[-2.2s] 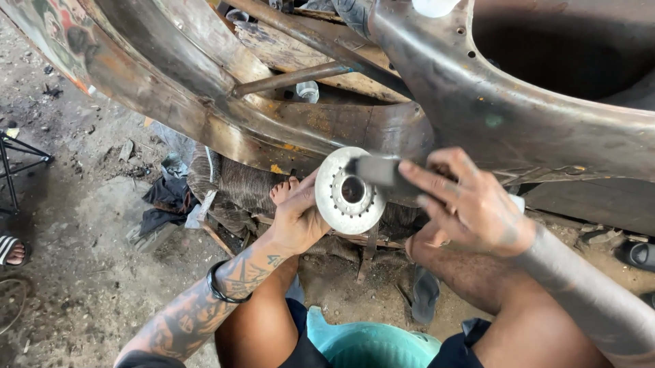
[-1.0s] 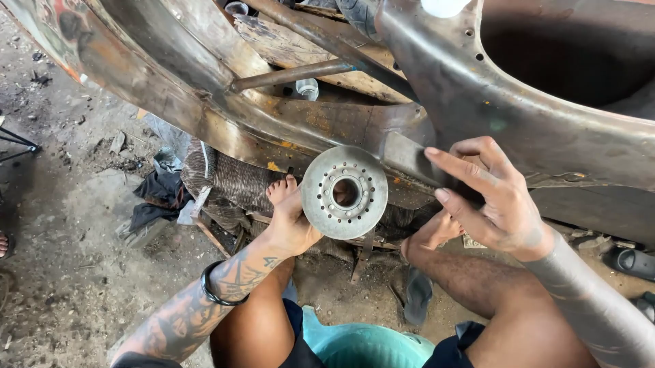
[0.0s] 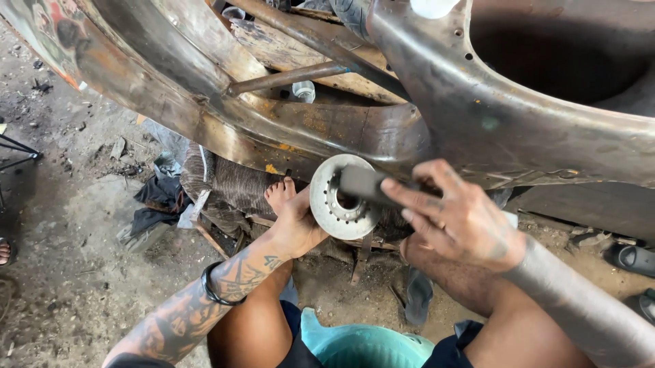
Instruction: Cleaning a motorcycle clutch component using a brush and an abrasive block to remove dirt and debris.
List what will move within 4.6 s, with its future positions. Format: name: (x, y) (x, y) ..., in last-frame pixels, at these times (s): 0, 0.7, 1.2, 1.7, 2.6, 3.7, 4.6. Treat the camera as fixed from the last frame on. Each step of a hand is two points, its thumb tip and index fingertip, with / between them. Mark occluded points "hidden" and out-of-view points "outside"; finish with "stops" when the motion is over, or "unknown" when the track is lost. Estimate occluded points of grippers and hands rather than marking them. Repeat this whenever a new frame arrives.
round metal clutch plate with gear: (345, 196) (343, 195) (343, 195) (341, 194) (347, 202) (342, 177) (342, 177)
dark wire brush: (387, 190) (388, 190) (395, 175) (394, 174) (412, 148) (399, 185) (401, 188)
left hand: (321, 184)/(347, 174) (334, 217)/(338, 183) (323, 197)/(337, 174) (322, 200)/(337, 177) (324, 192)/(346, 175) (332, 207)/(326, 152) (335, 207)/(322, 148)
right hand: (410, 204)/(395, 173) (413, 212)/(394, 180) (412, 208)/(397, 179) (413, 207)/(398, 177) (425, 178)/(414, 148) (420, 207)/(395, 175) (422, 218)/(393, 184)

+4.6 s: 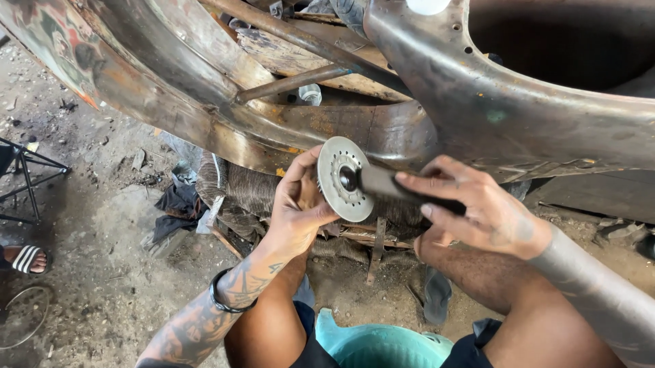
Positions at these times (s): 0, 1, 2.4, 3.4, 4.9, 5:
round metal clutch plate with gear: (346, 179) (341, 181) (338, 178) (337, 184) (360, 205) (361, 205)
dark wire brush: (404, 188) (399, 193) (393, 185) (387, 198) (380, 207) (393, 176)
left hand: (339, 209)/(326, 152) (345, 214)/(317, 151) (339, 214)/(316, 148) (332, 218)/(315, 149) (341, 229)/(346, 175) (339, 233)/(346, 174)
right hand: (426, 217)/(396, 184) (423, 219)/(394, 184) (417, 210)/(391, 175) (417, 218)/(388, 183) (409, 218)/(390, 183) (413, 210)/(393, 177)

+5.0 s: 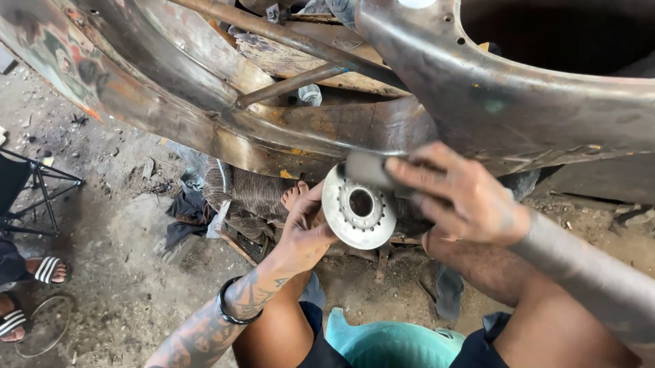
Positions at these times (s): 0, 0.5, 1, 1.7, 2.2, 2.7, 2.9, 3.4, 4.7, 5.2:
round metal clutch plate with gear: (359, 204) (361, 197) (356, 197) (358, 197) (351, 199) (356, 201) (358, 202) (356, 197) (337, 184) (337, 190)
dark wire brush: (389, 174) (385, 177) (381, 183) (365, 223) (361, 220) (363, 198) (366, 173) (375, 162) (372, 166) (350, 194)
left hand: (338, 233)/(344, 175) (336, 216)/(338, 170) (347, 212)/(353, 189) (346, 216)/(356, 195) (335, 197)/(360, 186) (352, 217)/(357, 188) (338, 199)/(352, 186) (332, 186)/(346, 176) (314, 174)/(324, 171) (309, 167)/(318, 167)
right hand: (411, 207)/(389, 175) (412, 204)/(386, 178) (409, 199)/(386, 176) (394, 217)/(372, 199) (398, 221)/(368, 208) (396, 205)/(367, 188) (392, 199)/(363, 180) (397, 198)/(370, 176) (394, 186)/(375, 159) (384, 211)/(356, 180)

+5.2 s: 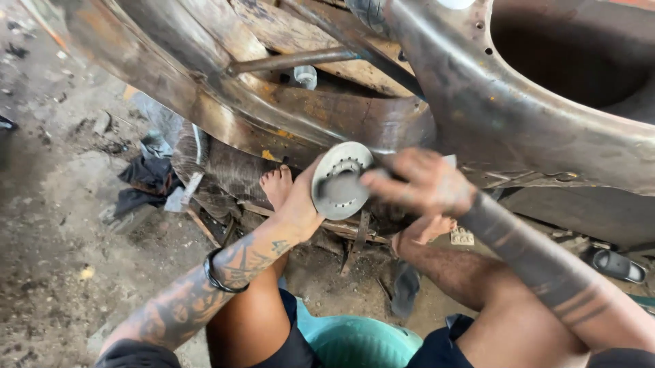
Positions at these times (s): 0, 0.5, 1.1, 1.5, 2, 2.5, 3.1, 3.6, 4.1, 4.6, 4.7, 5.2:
round metal clutch plate with gear: (342, 180) (367, 188) (412, 218) (445, 246) (399, 241) (314, 215) (314, 230) (317, 233) (330, 245) (333, 247) (333, 245) (305, 260)
dark wire brush: (360, 186) (435, 116) (518, 182) (535, 179) (437, 178) (406, 201) (349, 223) (343, 220) (366, 222) (369, 244) (366, 228) (365, 245)
left hand: (317, 152)/(326, 154) (338, 175)/(356, 175) (379, 198)/(391, 182) (395, 224)/(418, 263) (343, 207)/(418, 206) (272, 235)/(298, 160) (273, 233)/(294, 178) (281, 240)/(291, 182) (309, 256)/(306, 186) (309, 262)/(305, 186) (307, 261)/(304, 186) (276, 284)/(274, 200)
right hand: (393, 208)/(368, 173) (437, 146)/(438, 105) (461, 226)/(508, 154) (470, 207)/(510, 142) (417, 210)/(441, 155) (418, 225)/(408, 177) (364, 245)/(352, 203) (356, 240)/(348, 196) (369, 235)/(358, 201) (385, 245)/(368, 214) (384, 235)/(370, 207) (383, 247)/(371, 220)

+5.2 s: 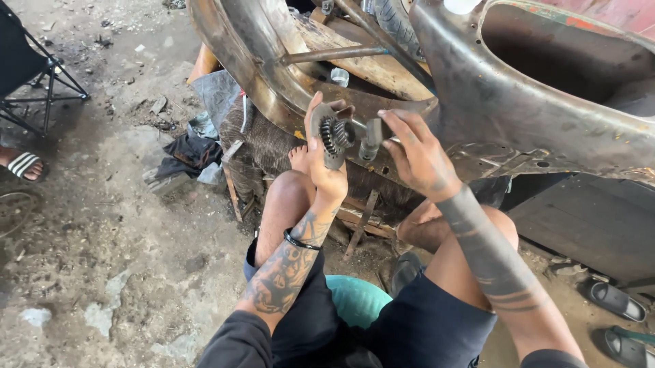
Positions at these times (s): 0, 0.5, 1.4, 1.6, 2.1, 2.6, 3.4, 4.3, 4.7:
round metal clutch plate with gear: (332, 136) (343, 138) (354, 138) (349, 140) (341, 137) (340, 137) (344, 140) (344, 140) (351, 146)
dark wire brush: (372, 137) (367, 141) (382, 133) (374, 139) (368, 136) (363, 137) (368, 128) (385, 129) (393, 132)
left hand: (312, 141)/(317, 96) (322, 146)/(331, 97) (341, 145)/(347, 100) (331, 144)/(344, 99) (322, 136)/(334, 97) (325, 133)/(332, 100) (325, 132)/(335, 100) (325, 138)/(342, 97) (337, 149)/(351, 100)
right hand: (385, 143)/(379, 116) (377, 148)/(371, 119) (386, 143)/(379, 113) (383, 143)/(375, 113) (377, 146)/(368, 115) (372, 148)/(364, 117) (374, 144)/(370, 115) (385, 152)/(390, 121) (394, 153)/(397, 120)

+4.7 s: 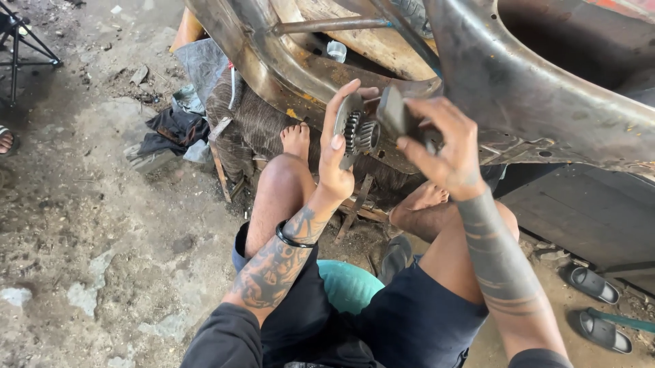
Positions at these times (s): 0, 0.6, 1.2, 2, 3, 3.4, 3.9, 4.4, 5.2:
round metal clutch plate with gear: (354, 132) (347, 127) (345, 126) (345, 127) (336, 122) (350, 127) (344, 122) (351, 127) (362, 129)
dark wire brush: (400, 118) (397, 115) (390, 132) (392, 128) (393, 130) (392, 128) (399, 129) (392, 132) (408, 127)
left hand: (339, 136)/(356, 79) (331, 129)/(350, 82) (330, 129)/(347, 82) (330, 129)/(347, 83) (309, 123)/(337, 78) (325, 122)/(350, 82) (314, 112)/(352, 77) (330, 118)/(362, 79) (358, 139)/(369, 87)
right hand: (399, 140)/(406, 104) (399, 138)/(401, 104) (392, 150)/(392, 116) (398, 145)/(396, 113) (396, 145)/(393, 112) (390, 141)/(394, 109) (402, 143)/(402, 111) (391, 146)/(395, 112) (411, 140)/(411, 106)

